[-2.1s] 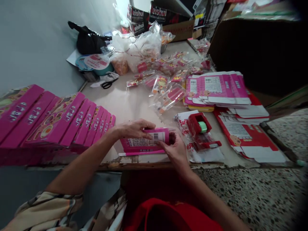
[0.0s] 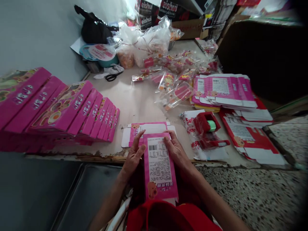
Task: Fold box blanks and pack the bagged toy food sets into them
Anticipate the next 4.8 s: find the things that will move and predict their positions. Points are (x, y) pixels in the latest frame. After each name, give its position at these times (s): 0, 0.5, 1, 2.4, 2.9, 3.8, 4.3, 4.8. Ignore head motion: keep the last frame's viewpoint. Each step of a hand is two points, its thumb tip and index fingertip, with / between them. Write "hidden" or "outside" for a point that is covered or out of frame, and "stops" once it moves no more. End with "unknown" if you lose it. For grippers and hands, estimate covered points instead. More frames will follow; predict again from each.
pink toy food box: (160, 167) (155, 165) (152, 155) (170, 164) (178, 167) (169, 173) (143, 127) (145, 123)
clear bag of toy food: (177, 95) (177, 95) (177, 95) (177, 95) (177, 95) (177, 95) (177, 95) (181, 71)
left hand: (145, 145)/(147, 135) (146, 136)/(145, 130) (146, 129)/(145, 131) (176, 136)/(171, 138) (195, 137)/(187, 140) (178, 170)/(170, 141) (126, 134)/(132, 135) (157, 123)/(148, 99)
right hand: (163, 138)/(162, 136) (157, 134)/(157, 130) (151, 129)/(155, 130) (229, 154)/(228, 159) (242, 161)/(239, 145) (178, 144)/(173, 129) (181, 99)/(171, 91) (183, 84)/(184, 89)

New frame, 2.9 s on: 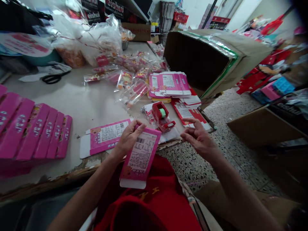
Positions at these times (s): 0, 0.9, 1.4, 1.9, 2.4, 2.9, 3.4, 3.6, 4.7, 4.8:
pink toy food box: (141, 156) (122, 165) (101, 129) (104, 124) (109, 123) (111, 119) (94, 129) (87, 133) (87, 140) (88, 140)
clear bag of toy food: (135, 92) (135, 92) (135, 92) (130, 70) (122, 66) (108, 75) (82, 102) (76, 108) hidden hidden
left hand: (147, 125)/(144, 130) (129, 157)/(122, 134) (80, 142)/(89, 142) (117, 123)/(102, 100) (126, 139)/(96, 102) (130, 127)/(96, 102) unknown
right hand: (180, 134)/(179, 123) (133, 135)/(130, 123) (139, 96)/(128, 90) (134, 81)/(137, 86) (109, 77)/(122, 94) (128, 60)/(128, 71) (92, 113)/(97, 112) (95, 116)/(99, 100) (101, 130)/(85, 124) (99, 131)/(84, 124)

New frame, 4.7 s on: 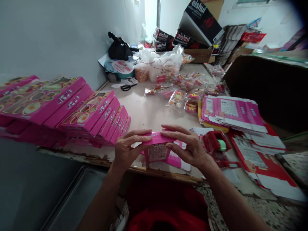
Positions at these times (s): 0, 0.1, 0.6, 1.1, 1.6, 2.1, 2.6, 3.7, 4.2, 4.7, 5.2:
pink toy food box: (157, 147) (157, 147) (159, 148) (157, 146) (171, 180) (178, 188) (182, 193) (158, 155) (88, 104) (85, 106) (85, 106)
pink toy food box: (172, 156) (172, 156) (172, 156) (172, 156) (172, 156) (172, 156) (172, 156) (172, 156) (172, 156) (167, 151) (165, 148)
left hand: (151, 144)/(151, 139) (153, 147)/(151, 139) (156, 139)/(152, 134) (155, 141)/(152, 134) (172, 153)/(171, 156) (186, 162)/(182, 166) (196, 163)/(188, 168) (140, 173)/(153, 162) (81, 135)/(79, 111) (157, 142)/(162, 129) (167, 147)/(167, 144)
right hand: (168, 143)/(160, 134) (167, 143)/(160, 134) (167, 141)/(163, 134) (168, 141)/(160, 134) (235, 156)/(230, 161) (243, 174)/(241, 178) (240, 190)/(236, 175) (196, 159)/(189, 149) (174, 176)/(171, 176) (179, 163)/(177, 161) (186, 155)/(189, 149)

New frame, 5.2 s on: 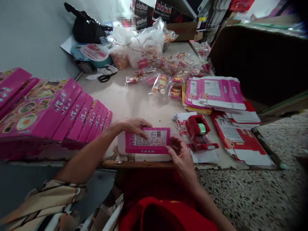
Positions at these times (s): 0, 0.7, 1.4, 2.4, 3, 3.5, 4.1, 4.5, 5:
pink toy food box: (147, 141) (155, 147) (150, 158) (142, 151) (149, 165) (156, 181) (156, 176) (154, 175) (144, 142)
left hand: (149, 139)/(150, 136) (149, 148)/(147, 149) (153, 154)/(150, 152) (153, 136)/(143, 139) (134, 136)/(127, 127) (136, 142)/(144, 145) (146, 134)/(144, 137) (141, 132)/(140, 140) (136, 113)/(129, 119)
right hand: (166, 145)/(171, 138) (156, 152)/(155, 149) (156, 162)/(149, 160) (154, 146)/(156, 139) (146, 145)/(152, 124) (162, 138)/(159, 148) (156, 134)/(157, 136) (156, 140)/(155, 136) (220, 136)/(219, 132)

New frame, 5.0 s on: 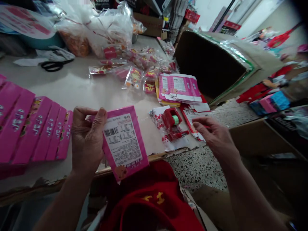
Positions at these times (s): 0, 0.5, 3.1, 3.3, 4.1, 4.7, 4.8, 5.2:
pink toy food box: (123, 143) (139, 168) (106, 125) (104, 126) (111, 125) (124, 124) (124, 124) (121, 124)
clear bag of toy food: (133, 78) (133, 78) (133, 78) (133, 75) (159, 29) (137, 76) (145, 67) (181, 76)
left hand: (110, 112)/(101, 119) (135, 135)/(135, 139) (122, 124)/(110, 106) (116, 122)/(98, 98) (131, 140)/(95, 104) (141, 133)/(106, 105) (140, 132)/(107, 105) (144, 135)/(106, 104)
right hand: (190, 125)/(188, 121) (187, 131)/(188, 133) (121, 77)/(124, 76) (132, 72)/(137, 73) (156, 43)/(176, 58) (146, 91)/(161, 95) (154, 81)/(169, 87) (163, 100)/(163, 118)

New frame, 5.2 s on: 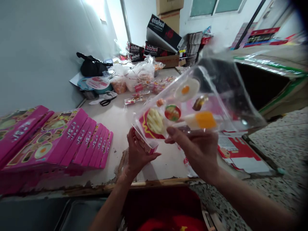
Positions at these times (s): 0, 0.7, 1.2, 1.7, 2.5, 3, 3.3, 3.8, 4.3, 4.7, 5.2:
pink toy food box: (144, 142) (152, 144) (152, 143) (146, 150) (133, 162) (130, 170) (131, 171) (134, 168) (159, 194) (165, 195) (175, 198)
clear bag of toy food: (188, 106) (190, 107) (161, 125) (148, 135) (135, 146) hidden hidden hidden hidden hidden hidden
left hand: (162, 154)/(135, 127) (162, 161)/(149, 127) (160, 162)/(146, 130) unknown
right hand: (170, 127)/(171, 140) (171, 133)/(181, 150) (165, 129)/(160, 125) (146, 145)/(151, 121) (144, 147)/(144, 152) (140, 154)/(134, 150) (137, 152)/(135, 148) (144, 162)/(137, 147) (203, 151)/(204, 155) (214, 165)/(215, 170) (216, 172)/(221, 179)

